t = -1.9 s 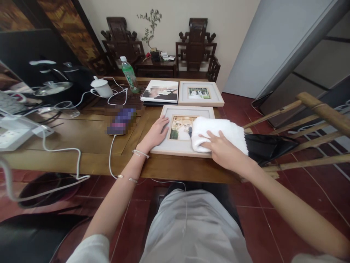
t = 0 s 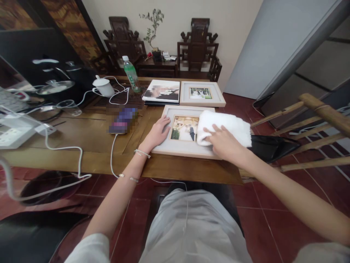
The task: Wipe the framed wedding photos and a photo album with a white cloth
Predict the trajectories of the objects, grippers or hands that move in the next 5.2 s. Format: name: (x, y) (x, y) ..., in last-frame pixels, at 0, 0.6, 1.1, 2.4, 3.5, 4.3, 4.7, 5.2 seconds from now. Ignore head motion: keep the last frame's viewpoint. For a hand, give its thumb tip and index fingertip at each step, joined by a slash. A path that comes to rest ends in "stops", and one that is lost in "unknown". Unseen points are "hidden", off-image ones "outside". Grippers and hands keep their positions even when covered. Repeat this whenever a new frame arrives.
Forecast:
white folded cloth: (224, 130) (209, 108) (207, 140) (206, 109) (204, 117) (201, 128) (204, 122) (204, 124)
right hand: (216, 142)/(204, 140) (205, 121)/(195, 115) (204, 152)/(187, 148) (202, 122)/(189, 116) (201, 130)/(188, 125) (201, 142)/(183, 138) (201, 136)/(186, 132) (204, 136)/(187, 132)

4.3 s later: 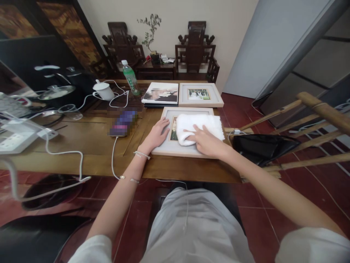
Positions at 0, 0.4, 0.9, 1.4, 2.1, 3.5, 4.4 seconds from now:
white folded cloth: (200, 129) (202, 122) (203, 124) (199, 137) (194, 117) (221, 118) (223, 125)
right hand: (200, 142)/(182, 139) (200, 137)/(186, 133) (203, 136)/(186, 133) (198, 149)/(180, 148) (190, 131)/(176, 128) (213, 129)/(205, 127) (218, 138)/(207, 136)

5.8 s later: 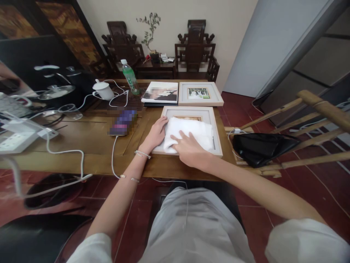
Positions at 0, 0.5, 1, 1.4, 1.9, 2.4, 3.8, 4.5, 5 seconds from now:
white folded cloth: (189, 135) (216, 130) (200, 108) (204, 141) (205, 103) (202, 138) (201, 117) (190, 136) (196, 108)
right hand: (182, 150)/(173, 149) (209, 143)/(198, 140) (197, 120)/(190, 119) (204, 153)/(191, 155) (205, 118)/(192, 112) (203, 151)/(185, 150) (199, 130)/(184, 121) (192, 150)/(170, 149) (192, 123)/(180, 118)

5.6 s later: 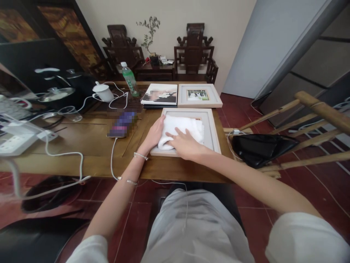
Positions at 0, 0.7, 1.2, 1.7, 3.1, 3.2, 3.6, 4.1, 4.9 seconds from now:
white folded cloth: (182, 132) (183, 125) (182, 120) (193, 107) (218, 117) (220, 122) (219, 121) (219, 123) (218, 119)
left hand: (162, 119)/(166, 116) (164, 120)/(167, 115) (164, 121)/(167, 116) (165, 129)/(170, 123) stops
right hand: (179, 146)/(167, 145) (176, 138)/(168, 138) (177, 132)/(168, 131) (185, 118)/(180, 118) (214, 128)/(204, 126) (215, 135)/(205, 133) (217, 133)/(204, 131) (216, 137)/(204, 133) (215, 130)/(203, 127)

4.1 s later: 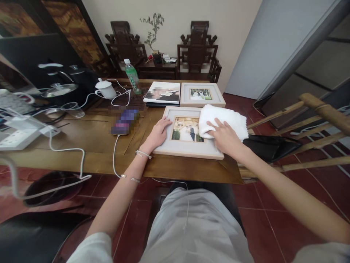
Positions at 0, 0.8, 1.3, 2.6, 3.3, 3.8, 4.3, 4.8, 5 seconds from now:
white folded cloth: (222, 123) (221, 118) (221, 126) (218, 135) (215, 134) (214, 133) (214, 133) (216, 137) (222, 136)
right hand: (219, 137)/(206, 133) (217, 130)/(205, 127) (215, 138)/(204, 134) (211, 147)/(201, 144) (202, 147)/(196, 143) (201, 146)/(195, 143) (202, 146)/(195, 142) (211, 150)/(198, 146) (220, 151)/(205, 149)

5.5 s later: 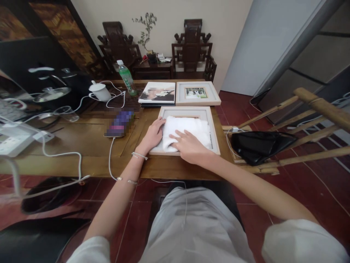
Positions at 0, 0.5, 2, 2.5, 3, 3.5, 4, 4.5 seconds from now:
white folded cloth: (186, 134) (208, 136) (218, 124) (204, 116) (201, 132) (202, 117) (202, 129) (198, 125)
right hand: (182, 147)/(171, 147) (205, 150)/(192, 150) (213, 136)/(203, 136) (200, 128)/(188, 123) (197, 147)/(181, 145) (197, 129)/(185, 121) (198, 143)/(183, 138) (194, 138)/(181, 133)

